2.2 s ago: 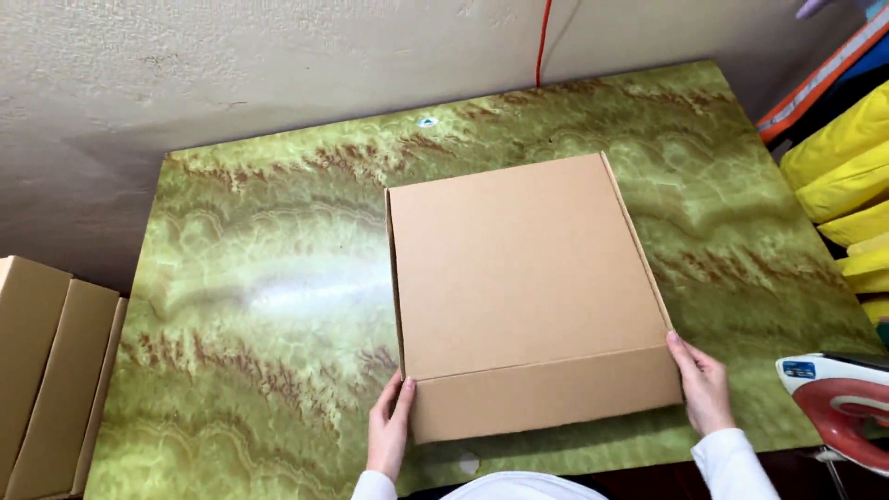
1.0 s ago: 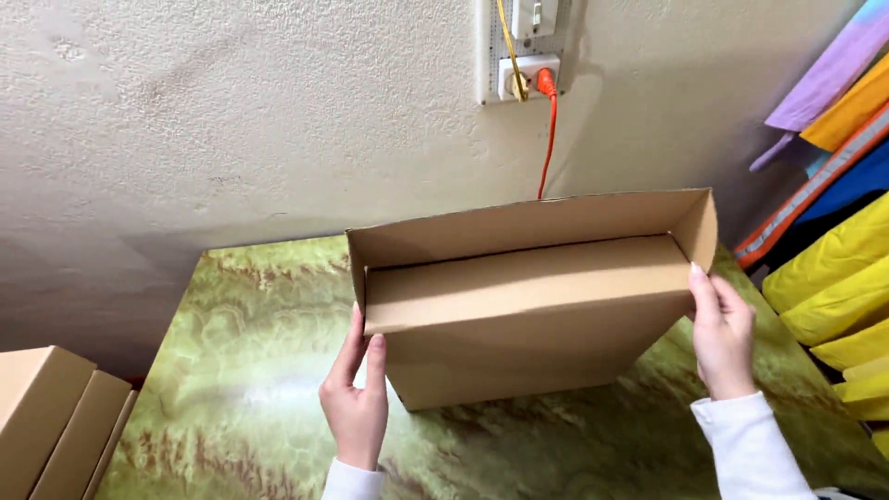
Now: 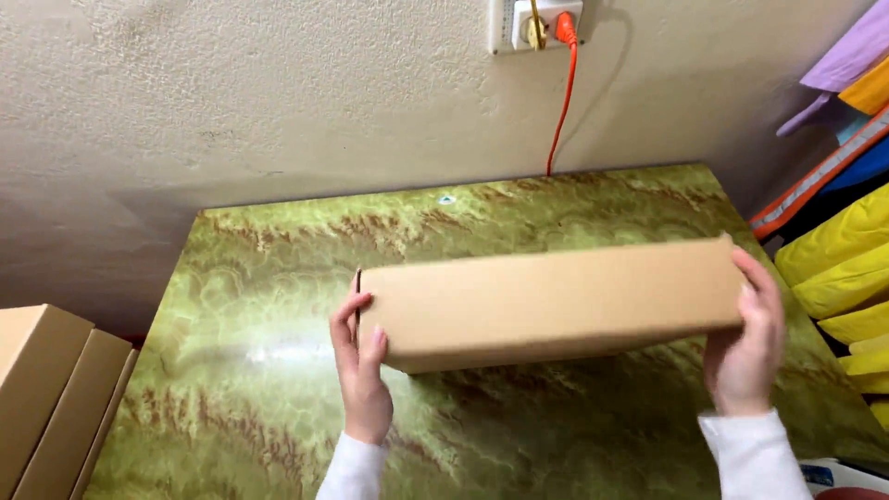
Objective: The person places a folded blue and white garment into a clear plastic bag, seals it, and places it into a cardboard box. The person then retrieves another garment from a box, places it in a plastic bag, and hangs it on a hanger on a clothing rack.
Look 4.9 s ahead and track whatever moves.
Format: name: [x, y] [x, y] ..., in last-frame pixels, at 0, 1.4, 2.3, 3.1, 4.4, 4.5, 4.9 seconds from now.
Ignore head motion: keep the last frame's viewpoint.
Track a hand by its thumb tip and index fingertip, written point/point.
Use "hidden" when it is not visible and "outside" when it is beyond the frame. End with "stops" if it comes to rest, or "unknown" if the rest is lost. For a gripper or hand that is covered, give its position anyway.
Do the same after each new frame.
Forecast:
brown cardboard mailer box: [549, 306] [457, 320] outside outside outside outside outside
left hand: [380, 332]/[370, 299] [359, 431]/[352, 416] outside outside outside outside outside
right hand: [742, 296]/[737, 257] [584, 345]/[584, 343] [402, 496]/[407, 475] outside outside outside outside

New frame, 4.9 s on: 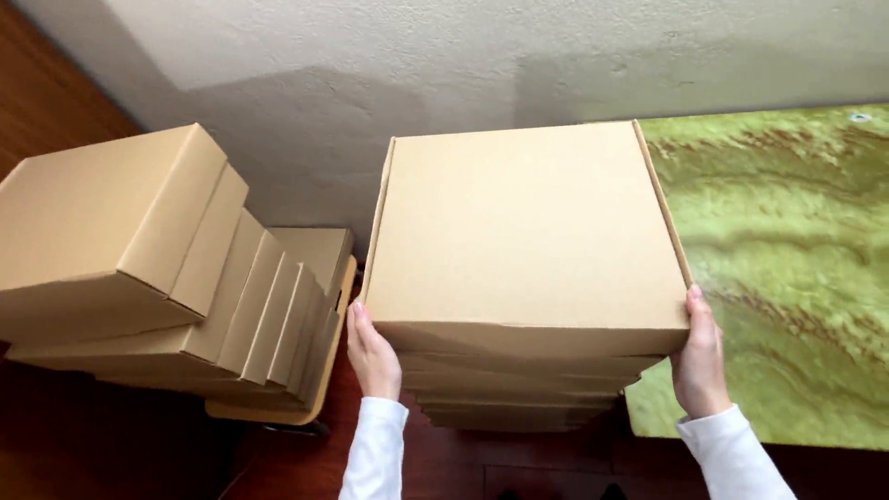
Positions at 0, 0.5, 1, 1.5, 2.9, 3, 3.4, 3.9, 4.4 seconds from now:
brown cardboard mailer box: [517, 236] [552, 208] stops
left hand: [355, 310]/[354, 299] [391, 327]/[349, 307] [781, 365]/[800, 362] outside outside outside outside outside outside
right hand: [694, 292]/[670, 280] [749, 338]/[705, 308] outside outside outside outside outside outside outside

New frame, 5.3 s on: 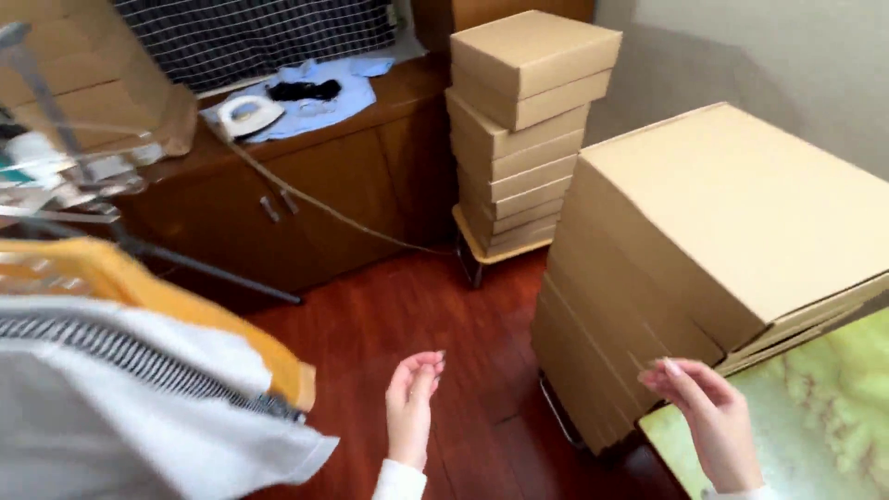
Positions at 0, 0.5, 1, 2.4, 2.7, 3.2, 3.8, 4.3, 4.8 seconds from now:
brown cardboard mailer box: [743, 218] [743, 218] [722, 226] outside outside outside outside outside outside
left hand: [429, 365]/[435, 361] [516, 226]/[514, 218] [577, 152]/[582, 160] [850, 442]/[845, 443] [810, 464]/[797, 462] [883, 475]/[859, 460] outside outside outside
right hand: [670, 369]/[658, 368] [786, 292]/[791, 285] [766, 296]/[778, 309] outside outside outside outside outside outside

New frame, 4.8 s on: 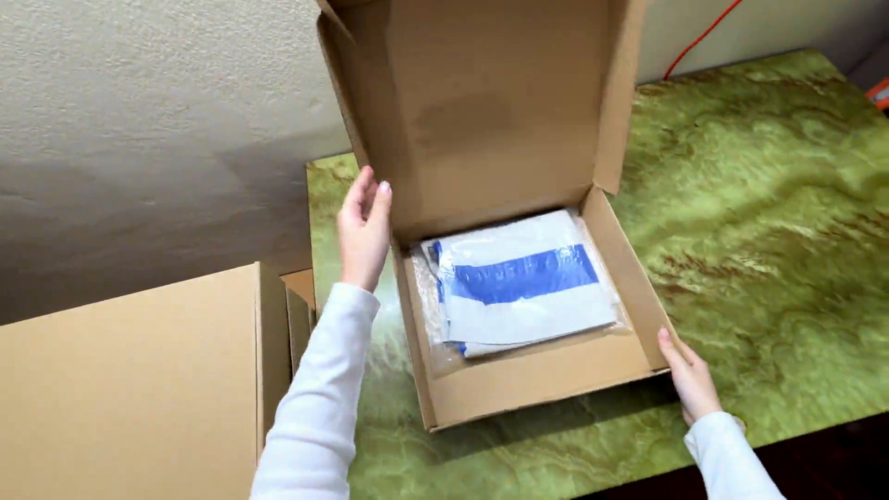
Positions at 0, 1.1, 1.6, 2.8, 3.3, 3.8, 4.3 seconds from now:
brown cardboard mailer box: [500, 236] [482, 234] stops
folded blue and white garment: [521, 282] [542, 276] [809, 288] [700, 159] stops
clear plastic zip bag: [517, 287] [537, 274] [868, 284] [700, 162] [750, 154] [765, 198] [753, 203]
left hand: [385, 187]/[367, 168] [521, 234]/[514, 228] [872, 383]/[866, 370] [608, 184]/[592, 188] [664, 200]/[657, 202] [724, 315]/[702, 296] [682, 335]/[690, 332]
right hand: [661, 333]/[658, 331] [658, 331]/[676, 308] [704, 259]/[651, 266] [770, 155]/[765, 149] [834, 174]/[830, 164] [887, 300]/[871, 285] [739, 327]/[730, 314]

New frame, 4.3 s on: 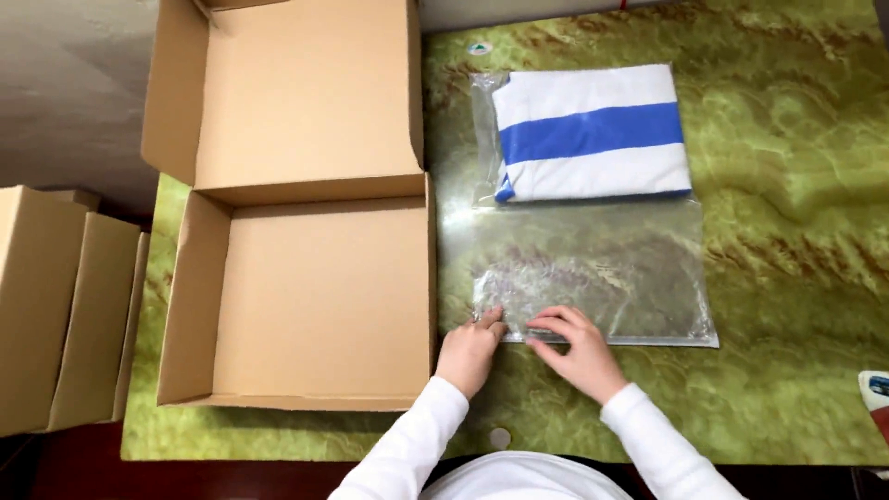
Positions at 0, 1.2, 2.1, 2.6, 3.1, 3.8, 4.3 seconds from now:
folded blue and white garment: [590, 133] [590, 133] [590, 133] [597, 145] [595, 272] [612, 325] [726, 468]
clear plastic zip bag: [590, 206] [590, 203] [604, 208] [581, 229] stops
left hand: [490, 334]/[501, 332] [478, 342]/[497, 321] [580, 304]/[555, 292] [548, 114]/[537, 88] [569, 138]/[542, 81] [626, 236]/[600, 192] [621, 249]/[602, 192]
right hand: [531, 343]/[527, 327] [695, 329]/[686, 319] [599, 181]/[597, 192] [593, 195]/[590, 211] [616, 331]/[618, 332] [666, 363]/[657, 355] outside/[823, 486]

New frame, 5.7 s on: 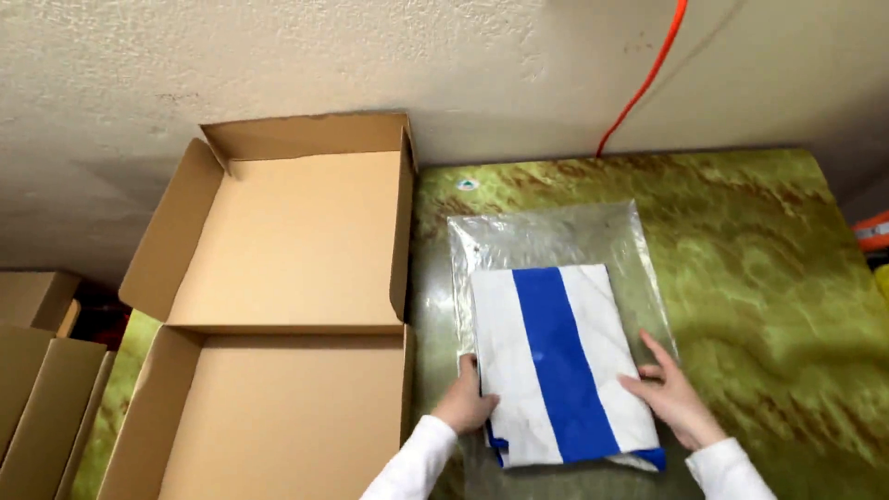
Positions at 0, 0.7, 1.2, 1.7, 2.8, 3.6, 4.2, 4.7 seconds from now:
folded blue and white garment: [560, 364] [556, 352] [556, 352] [556, 352] [555, 357] [463, 473] outside outside
left hand: [500, 399]/[477, 361] [519, 246]/[518, 224] [519, 339]/[486, 293] outside/[551, 494] [498, 401]/[463, 372] [379, 465]/[417, 446] outside unknown
right hand: [617, 378]/[645, 335] [588, 221]/[593, 199] [671, 362]/[675, 327] outside [643, 395]/[641, 377] outside/[385, 483] outside outside

